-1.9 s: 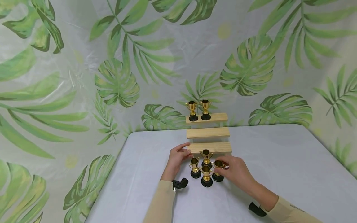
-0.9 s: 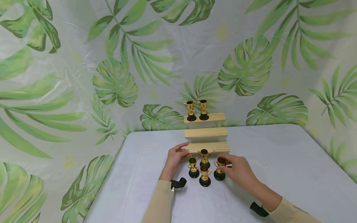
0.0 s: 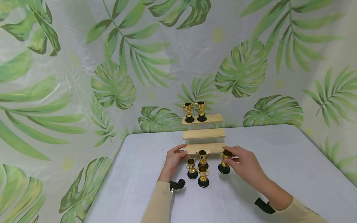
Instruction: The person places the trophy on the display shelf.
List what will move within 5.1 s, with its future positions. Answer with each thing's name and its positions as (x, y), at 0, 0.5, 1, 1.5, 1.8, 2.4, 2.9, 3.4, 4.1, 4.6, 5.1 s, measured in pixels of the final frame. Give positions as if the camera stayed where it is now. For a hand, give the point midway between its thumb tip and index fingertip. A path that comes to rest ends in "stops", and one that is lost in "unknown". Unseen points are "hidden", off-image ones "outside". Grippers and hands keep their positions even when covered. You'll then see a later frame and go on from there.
small gold trophy with black base: (225, 162) (229, 157) (230, 149) (229, 143) (229, 139) (226, 133) (224, 125) (222, 116) (217, 109) stops
right hand: (225, 154) (229, 149) (230, 142) (228, 136) (228, 133) (225, 126) (223, 119) (221, 110) (217, 102) (215, 104) (214, 104)

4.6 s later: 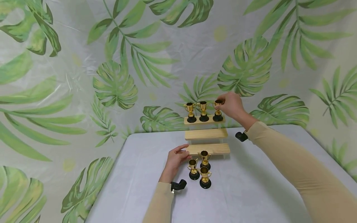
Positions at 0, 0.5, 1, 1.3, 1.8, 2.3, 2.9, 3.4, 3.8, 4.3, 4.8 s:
right hand: (217, 104) (216, 104) (217, 105) (218, 102) (225, 99) (224, 108) (218, 139) (206, 156) (204, 167) (203, 171) (203, 173)

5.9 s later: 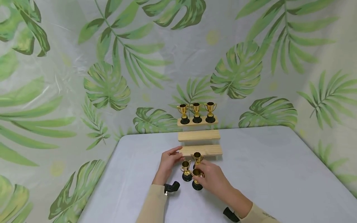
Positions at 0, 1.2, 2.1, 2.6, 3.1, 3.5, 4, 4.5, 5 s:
small gold trophy with black base: (197, 180) (207, 173) (214, 161) (212, 151) (206, 137) (202, 131) (197, 127) (194, 129) (192, 129)
right hand: (195, 174) (206, 165) (213, 154) (211, 145) (205, 131) (200, 124) (195, 120) (192, 121) (191, 122)

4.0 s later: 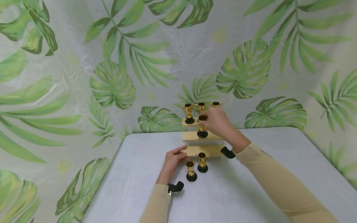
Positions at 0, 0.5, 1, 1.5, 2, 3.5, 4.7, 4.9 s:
right hand: (200, 120) (197, 121) (196, 122) (195, 121) (195, 120) (203, 123) (206, 142) (204, 146)

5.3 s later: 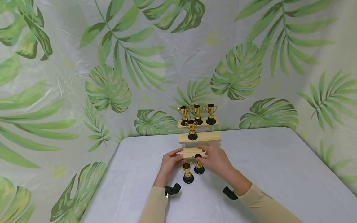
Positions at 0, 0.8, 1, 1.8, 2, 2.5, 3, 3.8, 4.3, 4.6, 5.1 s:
small gold trophy with black base: (199, 164) (199, 164) (199, 164) (202, 165) (203, 164) (205, 164) (208, 160) (209, 152) (210, 145) (210, 141) (210, 138)
right hand: (199, 153) (198, 158) (198, 158) (201, 158) (202, 158) (204, 157) (207, 153) (210, 145) (210, 137) (209, 135) (210, 132)

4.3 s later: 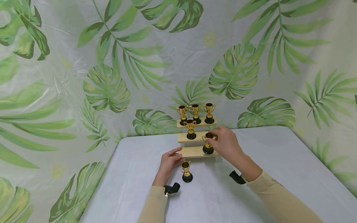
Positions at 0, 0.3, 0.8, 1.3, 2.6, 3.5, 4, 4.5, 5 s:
small gold trophy with black base: (209, 144) (209, 140) (208, 137) (207, 132) (206, 129) stops
right hand: (209, 137) (208, 134) (208, 131) (207, 127) (205, 122) stops

